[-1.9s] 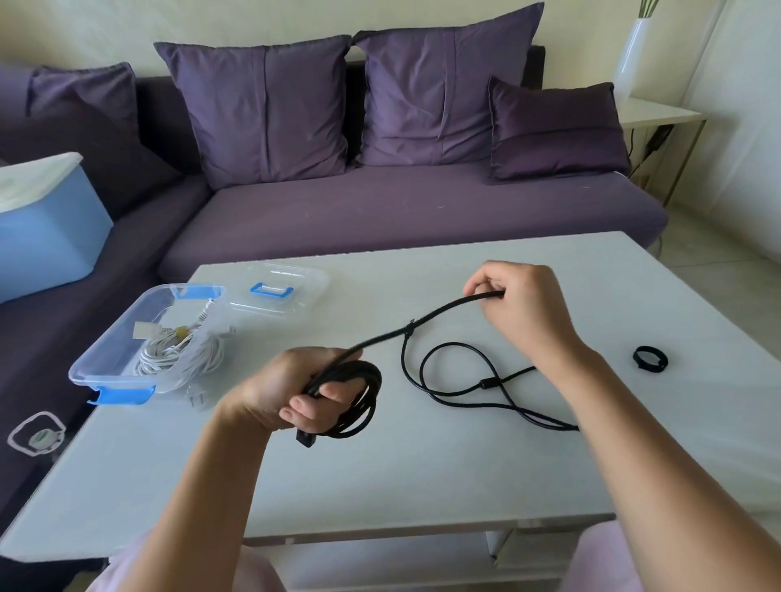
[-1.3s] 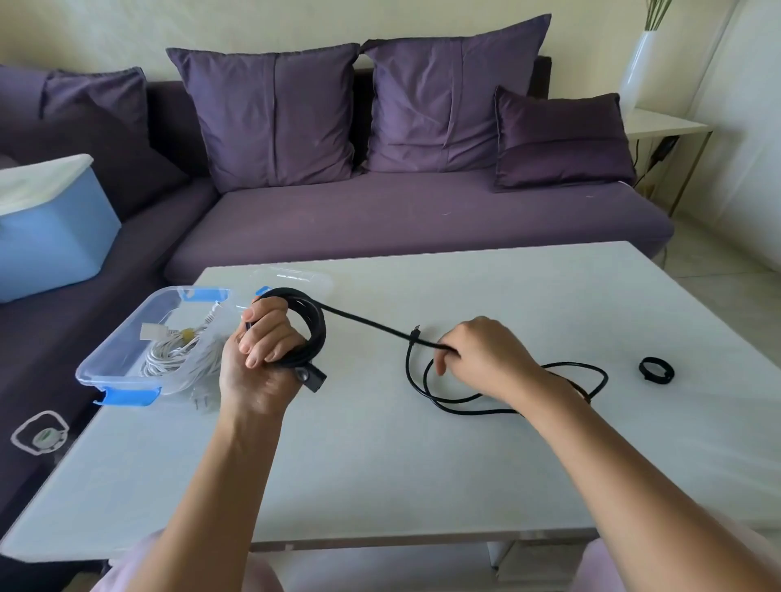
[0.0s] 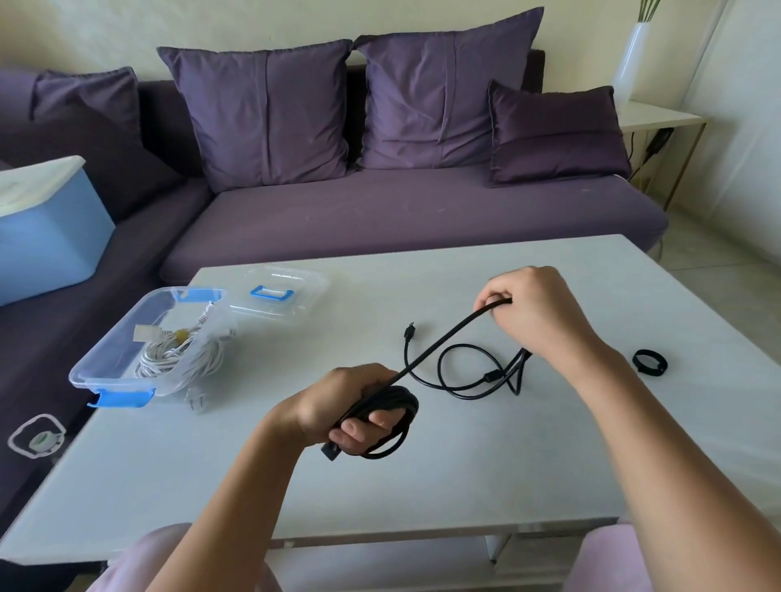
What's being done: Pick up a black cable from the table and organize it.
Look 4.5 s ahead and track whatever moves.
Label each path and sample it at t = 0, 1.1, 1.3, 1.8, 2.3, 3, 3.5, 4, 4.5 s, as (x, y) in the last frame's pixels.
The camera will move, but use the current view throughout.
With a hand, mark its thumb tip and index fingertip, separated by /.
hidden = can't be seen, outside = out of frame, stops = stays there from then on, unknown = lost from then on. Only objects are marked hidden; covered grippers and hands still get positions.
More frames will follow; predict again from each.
black cable: (381, 417) (242, 322) (287, 328) (366, 425) (311, 354) (234, 333) (374, 418) (325, 376) (250, 331)
left hand: (400, 378)/(374, 415) (245, 295)/(274, 320) (313, 311)/(315, 350) (402, 392)/(378, 430) (316, 331)/(300, 333) (231, 326)/(259, 326) (393, 392)/(389, 436) (318, 306)/(311, 354) (187, 300)/(205, 325)
right hand: (507, 305)/(476, 309) (390, 388)/(371, 391) (403, 383)/(398, 392) (494, 308)/(471, 306) (509, 298)/(494, 302) (398, 413)/(386, 422) (444, 337)/(420, 346) (562, 276)/(540, 275) (511, 298)/(491, 306)

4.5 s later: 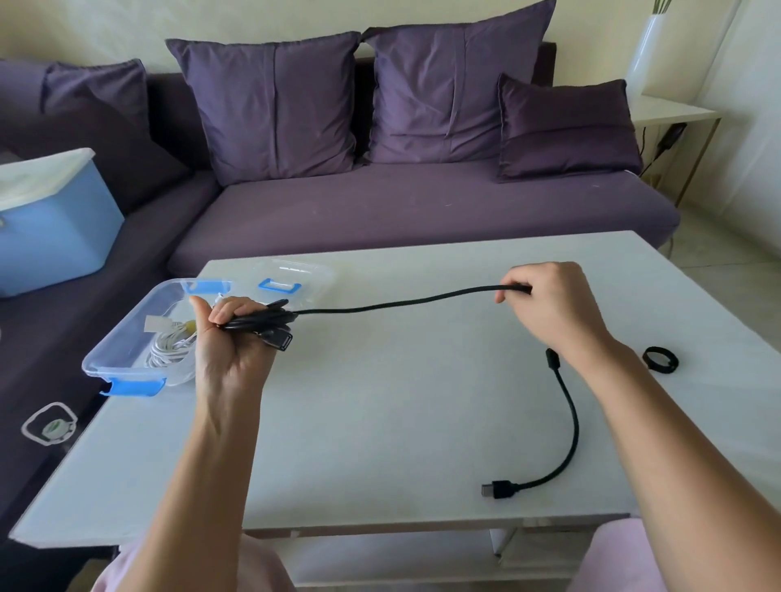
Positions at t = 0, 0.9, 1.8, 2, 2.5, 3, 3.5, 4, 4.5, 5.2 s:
black cable: (261, 322) (373, 408) (342, 332) (317, 327) (311, 324) (372, 417) (371, 376) (321, 340) (342, 369) (365, 400)
left hand: (198, 290)/(217, 315) (403, 372)/(392, 410) (334, 310)/(358, 297) (291, 279)/(317, 276) (360, 321)/(332, 364) (405, 367)/(388, 440) (375, 310)/(364, 356) (296, 306)/(298, 317) (335, 307)/(367, 343) (390, 333)/(393, 388)
right hand: (522, 292)/(501, 300) (457, 319)/(430, 326) (486, 325)/(461, 340) (450, 357)/(428, 378) (375, 422)/(373, 428) (416, 360)/(415, 359) (448, 301)/(440, 298) (402, 372)/(395, 378) (366, 410)/(362, 408) (370, 399)/(378, 385)

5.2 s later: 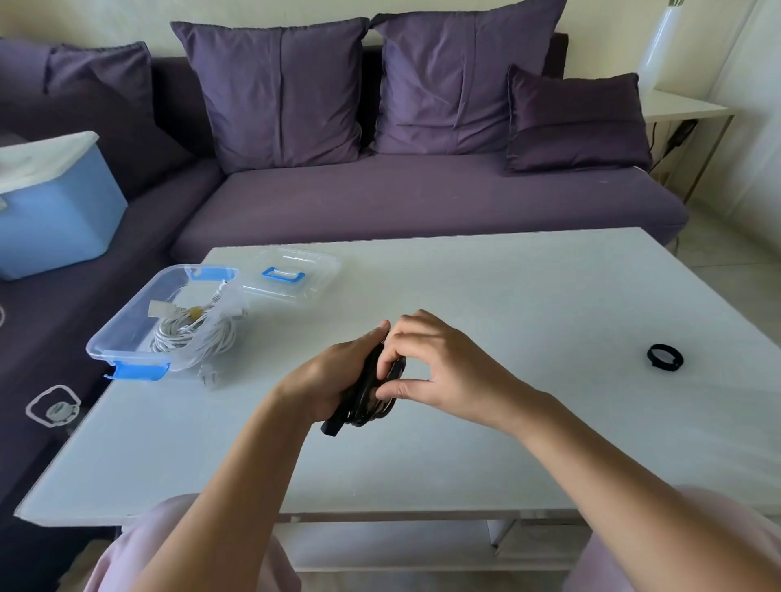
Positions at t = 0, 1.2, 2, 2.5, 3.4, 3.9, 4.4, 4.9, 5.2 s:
black cable: (370, 388) (449, 349) (500, 331) (481, 338) (399, 343) (407, 342) (371, 297) (374, 291) (370, 302)
black velcro strap: (665, 358) (665, 358) (665, 358) (605, 350) (445, 331) (419, 339) (411, 342) (404, 359) (417, 323)
left hand: (395, 322)/(398, 377) (459, 355)/(455, 363) (491, 289)/(498, 324) (469, 296)/(475, 331) (405, 322)/(396, 337) (417, 313)/(420, 330) (375, 292)/(375, 299) (393, 298)/(383, 307) (380, 288)/(376, 320)
right hand: (374, 388)/(383, 374) (452, 289)/(466, 322) (575, 312)/(594, 315) (641, 360)/(644, 349) (448, 349)/(466, 323) (429, 345)/(426, 337) (423, 335)/(419, 335) (383, 336)/(377, 373) (401, 329)/(406, 346)

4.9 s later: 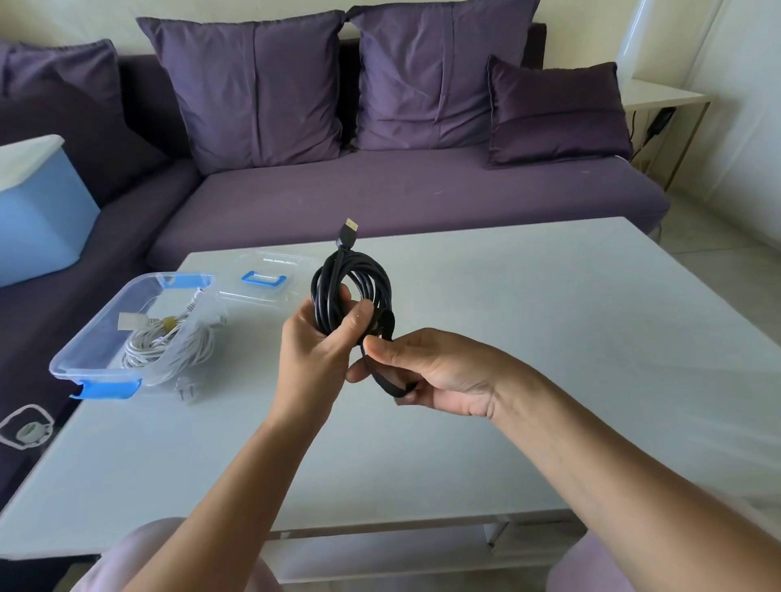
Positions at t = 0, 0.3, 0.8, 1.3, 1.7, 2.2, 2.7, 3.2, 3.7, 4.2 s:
black cable: (351, 297) (348, 307) (368, 320) (388, 318) (388, 317) (389, 315) (396, 316) (386, 314) (379, 336) (389, 354)
black velcro strap: (383, 370) (397, 330) (401, 337) (408, 323) (410, 321) (349, 307) (368, 298) (383, 315) (399, 332) (390, 311)
left hand: (372, 304)/(361, 313) (359, 292)/(356, 327) (365, 297)/(369, 338) (401, 324)/(365, 352) (398, 321)/(365, 348) (387, 314)/(372, 340) (390, 314)/(372, 342) (377, 309)/(379, 288) (365, 305)/(375, 299) (377, 313)/(389, 307)
right hand: (361, 345)/(356, 384) (382, 336)/(388, 354) (396, 326)/(394, 337) (394, 326)/(411, 356) (399, 331)/(403, 352) (392, 326)/(417, 338) (394, 320)/(411, 337) (386, 314)/(401, 333) (395, 347)/(407, 346) (408, 337)/(395, 331)

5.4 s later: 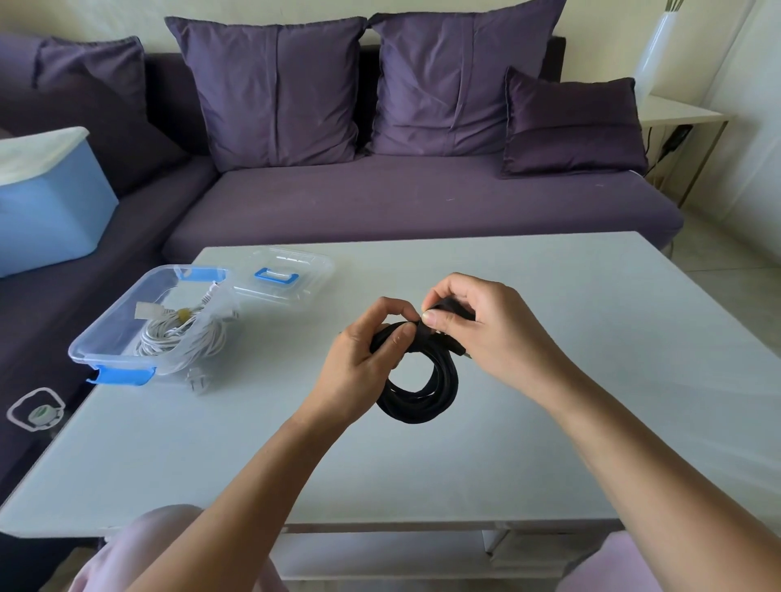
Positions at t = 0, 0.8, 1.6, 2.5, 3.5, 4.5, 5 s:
black cable: (415, 372) (432, 377) (424, 369) (432, 384) (438, 393) (410, 378) (401, 367)
black velcro strap: (437, 317) (445, 319) (440, 308) (451, 334) (463, 374) (401, 345) (403, 349)
left hand: (412, 326)/(418, 327) (433, 336)/(430, 332) (427, 325)/(424, 322) (442, 361)/(430, 352) (462, 396)/(460, 355) (404, 333)/(391, 371) (396, 325)/(384, 363)
right hand: (427, 314)/(426, 316) (430, 316)/(430, 322) (430, 301)/(432, 304) (437, 339)/(434, 333) (427, 361)/(425, 363) (414, 351)/(399, 333) (411, 345)/(409, 355)

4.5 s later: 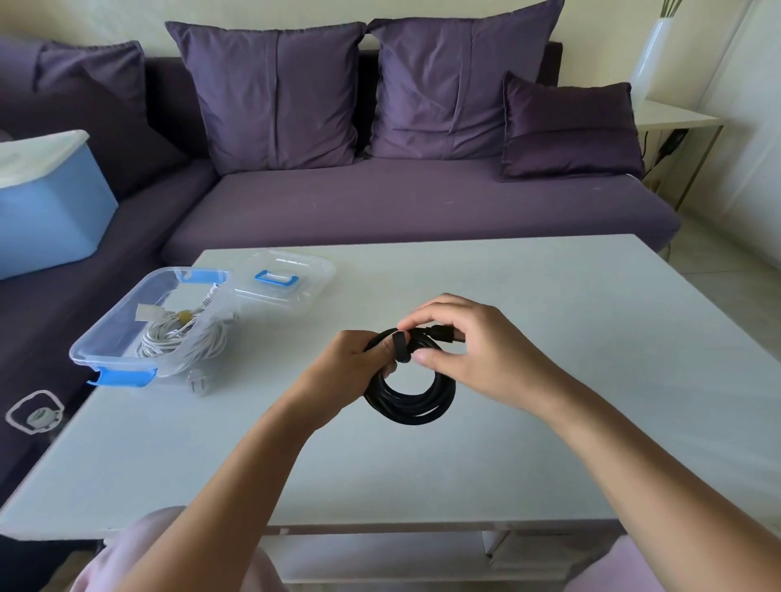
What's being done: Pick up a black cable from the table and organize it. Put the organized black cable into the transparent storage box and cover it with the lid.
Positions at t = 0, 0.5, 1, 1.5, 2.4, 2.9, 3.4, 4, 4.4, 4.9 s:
black cable: (410, 378) (402, 368) (415, 383) (419, 378) (400, 392) (272, 316) (175, 306) (171, 294) (171, 299) (164, 300)
black velcro strap: (402, 345) (403, 350) (415, 344) (417, 335) (393, 350) (265, 287) hidden hidden hidden hidden
left hand: (404, 334)/(392, 372) (396, 326)/(384, 364) (407, 339)/(408, 371) (415, 342)/(413, 366) (392, 302)/(391, 371) (241, 296)/(246, 318) (152, 301)/(156, 316) (167, 303)/(158, 299) (154, 322)/(177, 282) (102, 317)/(118, 308)
right hand: (414, 352)/(400, 334) (412, 346)/(410, 355) (414, 334)/(420, 336) (416, 326)/(418, 330) (397, 300)/(413, 362) (345, 359)/(352, 352) (313, 386)/(330, 350) (285, 355)/(296, 294) (276, 318)/(289, 294) (275, 311)/(287, 309)

